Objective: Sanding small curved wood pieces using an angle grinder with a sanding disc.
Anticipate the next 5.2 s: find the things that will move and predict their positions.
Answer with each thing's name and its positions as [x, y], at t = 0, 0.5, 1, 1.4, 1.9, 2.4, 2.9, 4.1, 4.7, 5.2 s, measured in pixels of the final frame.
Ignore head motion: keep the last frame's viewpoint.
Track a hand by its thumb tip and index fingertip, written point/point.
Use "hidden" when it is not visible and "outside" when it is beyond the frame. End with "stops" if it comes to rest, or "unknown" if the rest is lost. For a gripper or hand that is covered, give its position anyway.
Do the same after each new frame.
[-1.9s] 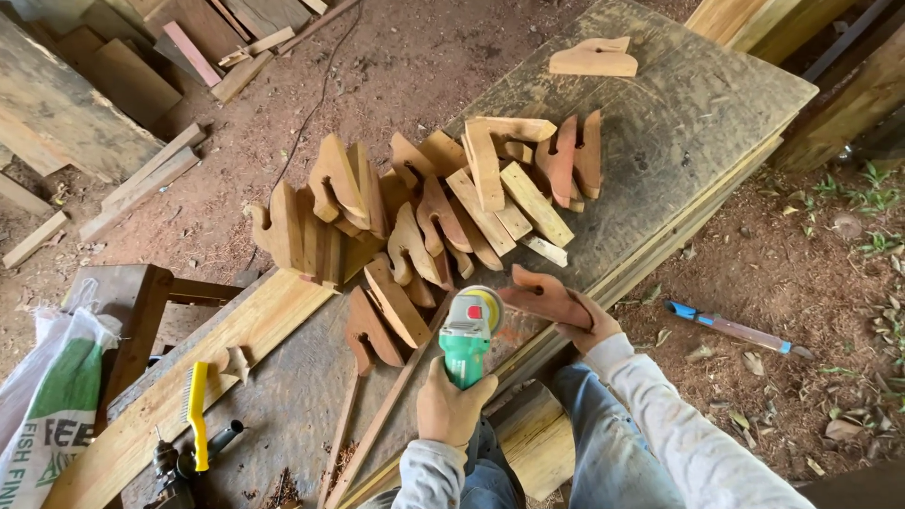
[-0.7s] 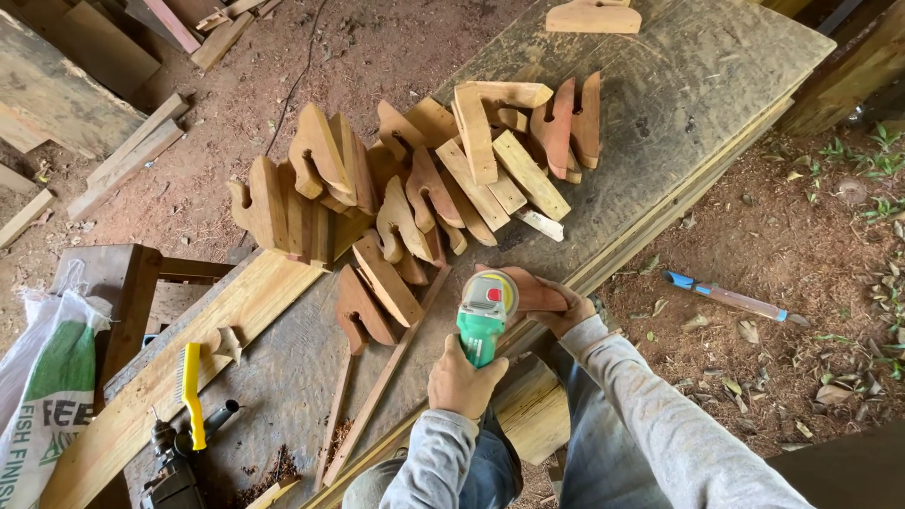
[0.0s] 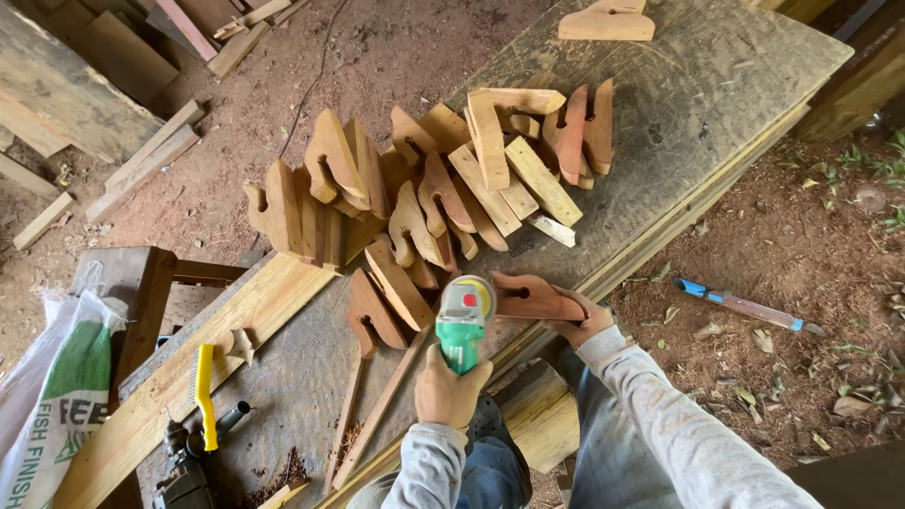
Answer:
green angle grinder: [461, 324] [550, 335] [515, 328] [485, 324] [457, 327] [450, 328] [500, 321] [504, 321] [542, 327] [502, 315]
reddish curved notched wood piece: [537, 300] [518, 301] [547, 298] [542, 295] [539, 298] [545, 302] [555, 310] [556, 310] [523, 308] [555, 309]
left hand: [488, 365]/[457, 361] [557, 381]/[522, 358] [529, 377]/[491, 350] [504, 370]/[469, 356] [481, 369]/[445, 355] [478, 369]/[446, 364] [519, 366]/[487, 356] [522, 365]/[489, 354] [549, 376]/[515, 357] [523, 362]/[486, 347]

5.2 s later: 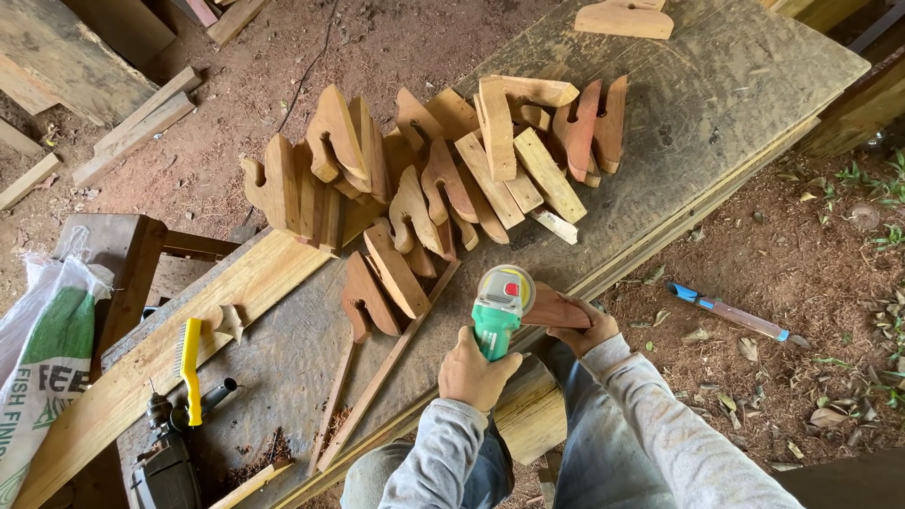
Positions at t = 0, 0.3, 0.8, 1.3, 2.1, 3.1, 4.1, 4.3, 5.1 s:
green angle grinder: [498, 311] [481, 308] [453, 310] [434, 303] [448, 312] [464, 313] [537, 329] [547, 333] [517, 323]
reddish curved notched wood piece: [550, 307] [542, 306] [538, 307] [545, 305] [548, 327] [544, 329] [506, 307] [507, 308] [557, 315]
left hand: [517, 359]/[480, 342] [505, 356]/[468, 346] [480, 353]/[447, 344] [462, 351]/[438, 345] [478, 355]/[443, 342] [486, 358]/[461, 347] [544, 384]/[514, 358] [551, 387]/[521, 361] [529, 375]/[497, 352]
right hand: [551, 335]/[558, 296] [546, 330]/[556, 292] [560, 336]/[552, 309] [573, 329]/[578, 306] [584, 333]/[570, 309] [570, 346]/[573, 313] [551, 334]/[555, 307] [557, 328]/[556, 303] [562, 340]/[566, 303]

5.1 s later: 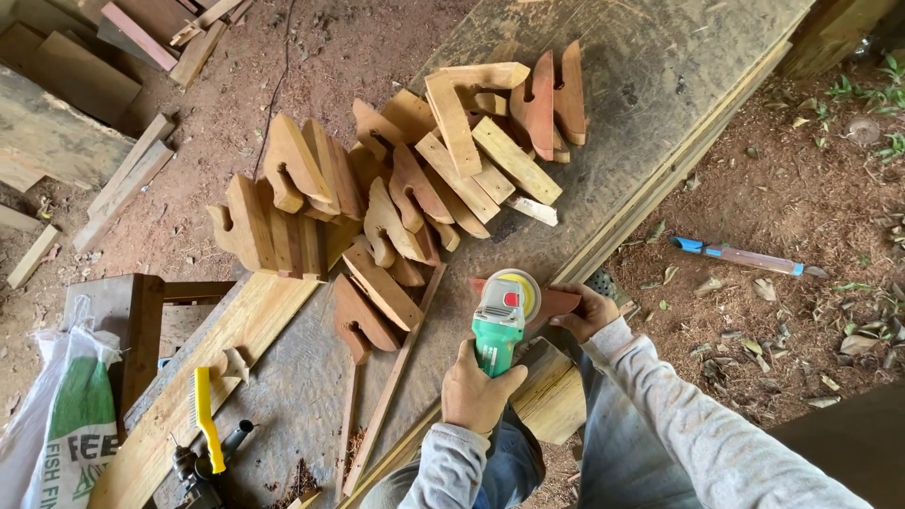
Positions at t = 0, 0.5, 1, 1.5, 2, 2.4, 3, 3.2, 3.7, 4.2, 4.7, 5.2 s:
green angle grinder: [501, 321] [474, 320] [452, 317] [460, 322] [480, 323] [504, 323] [540, 319] [553, 319] [450, 305] [449, 317] [468, 318] [484, 317]
reddish curved notched wood piece: [546, 303] [536, 305] [530, 304] [547, 285] [549, 283] [550, 280] [539, 272] [530, 274] [552, 285] stops
left hand: [519, 372]/[487, 353] [499, 363]/[469, 353] [481, 358]/[456, 353] [485, 364]/[462, 361] [504, 368]/[474, 359] [523, 373]/[490, 355] [555, 372]/[520, 348] [563, 375]/[529, 349] [483, 348]/[459, 343] [475, 364]/[442, 350] [489, 368]/[458, 348] [499, 369]/[469, 352]
right hand: [556, 325]/[553, 289] [561, 326]/[557, 290] [560, 326]/[560, 290] [571, 314]/[581, 279] [574, 312]/[579, 277] [573, 311]/[578, 276] [570, 306]/[575, 275] [579, 300]/[581, 277] [552, 324]/[560, 271] [559, 328]/[566, 285] [573, 315]/[562, 278] [566, 311]/[551, 283]

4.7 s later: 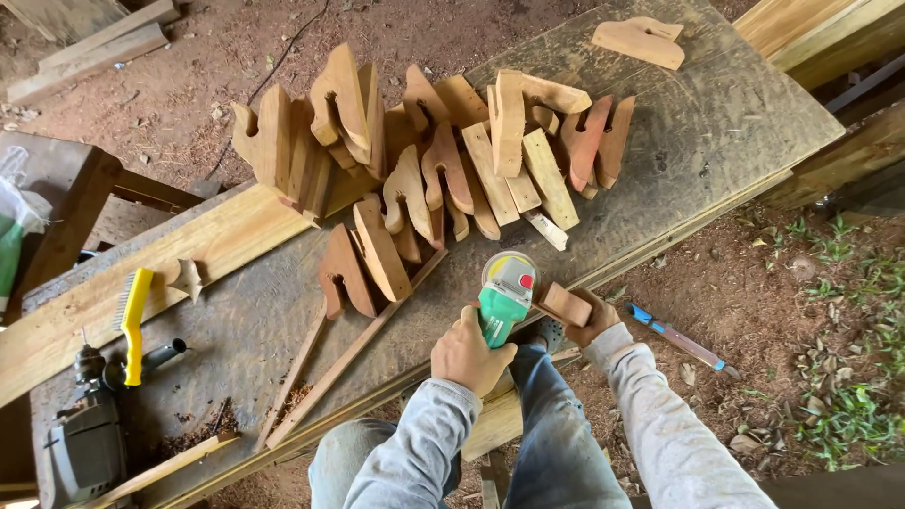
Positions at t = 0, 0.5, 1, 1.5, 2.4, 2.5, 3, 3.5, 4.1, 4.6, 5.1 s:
green angle grinder: [503, 298] [516, 303] [508, 298] [503, 293] [504, 296] [503, 295] [497, 299] [509, 301] [530, 307] [495, 291] [510, 301]

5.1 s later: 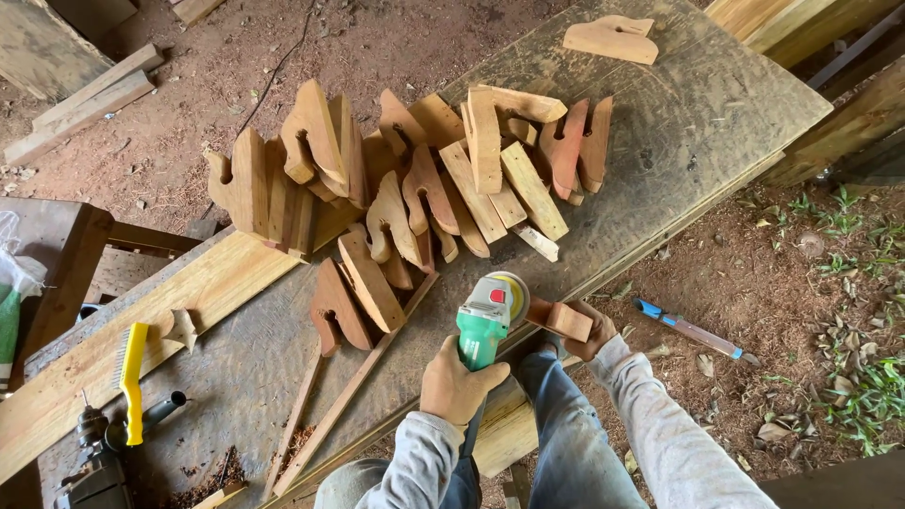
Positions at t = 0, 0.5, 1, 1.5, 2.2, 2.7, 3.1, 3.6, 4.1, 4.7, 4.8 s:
green angle grinder: [486, 318] [482, 316] [485, 315] [513, 317] [496, 317] [498, 316] [495, 311] [500, 315] [498, 313] [481, 309] [484, 311]
reddish curved notched wood piece: [561, 318] [561, 317] [563, 316] [567, 316] [548, 296] stops
right hand: [568, 342]/[559, 315] [569, 339]/[559, 311] [574, 341]/[562, 311] [573, 339]/[561, 307] [539, 338]/[563, 312] [541, 333]/[565, 311] [543, 332]/[565, 312] [542, 334]/[563, 313] [544, 335]/[568, 314] [556, 265]/[542, 265] [552, 266]/[540, 265]

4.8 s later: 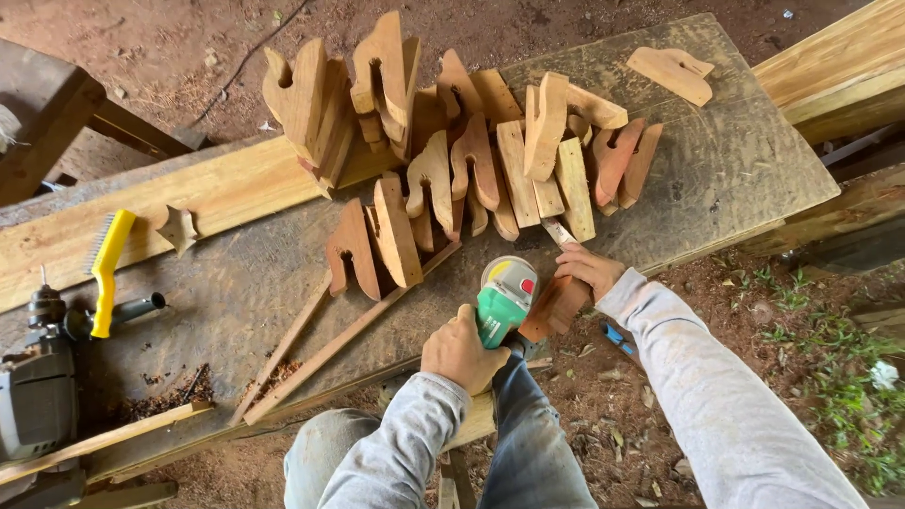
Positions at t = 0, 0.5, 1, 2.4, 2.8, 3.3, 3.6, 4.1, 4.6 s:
green angle grinder: [503, 300] [520, 308] [521, 309] [481, 288] [492, 285] [510, 297] [533, 310] [522, 299] [540, 311]
reddish curved notched wood piece: [556, 307] [567, 303] [568, 299] [562, 305] [577, 290] [580, 308] [591, 313] stops
left hand: [505, 354]/[476, 329] [512, 359]/[488, 333] [510, 361]/[488, 333] [485, 346]/[457, 321] [501, 346]/[469, 319] [513, 355]/[483, 327] [528, 361]/[502, 336] [521, 353]/[494, 328] [532, 364]/[508, 337]
right hand: [567, 277]/[554, 273] [562, 282]/[554, 272] [564, 278]/[555, 270] [579, 277]/[563, 269] [592, 306]/[598, 284] [585, 330]/[604, 302] stops

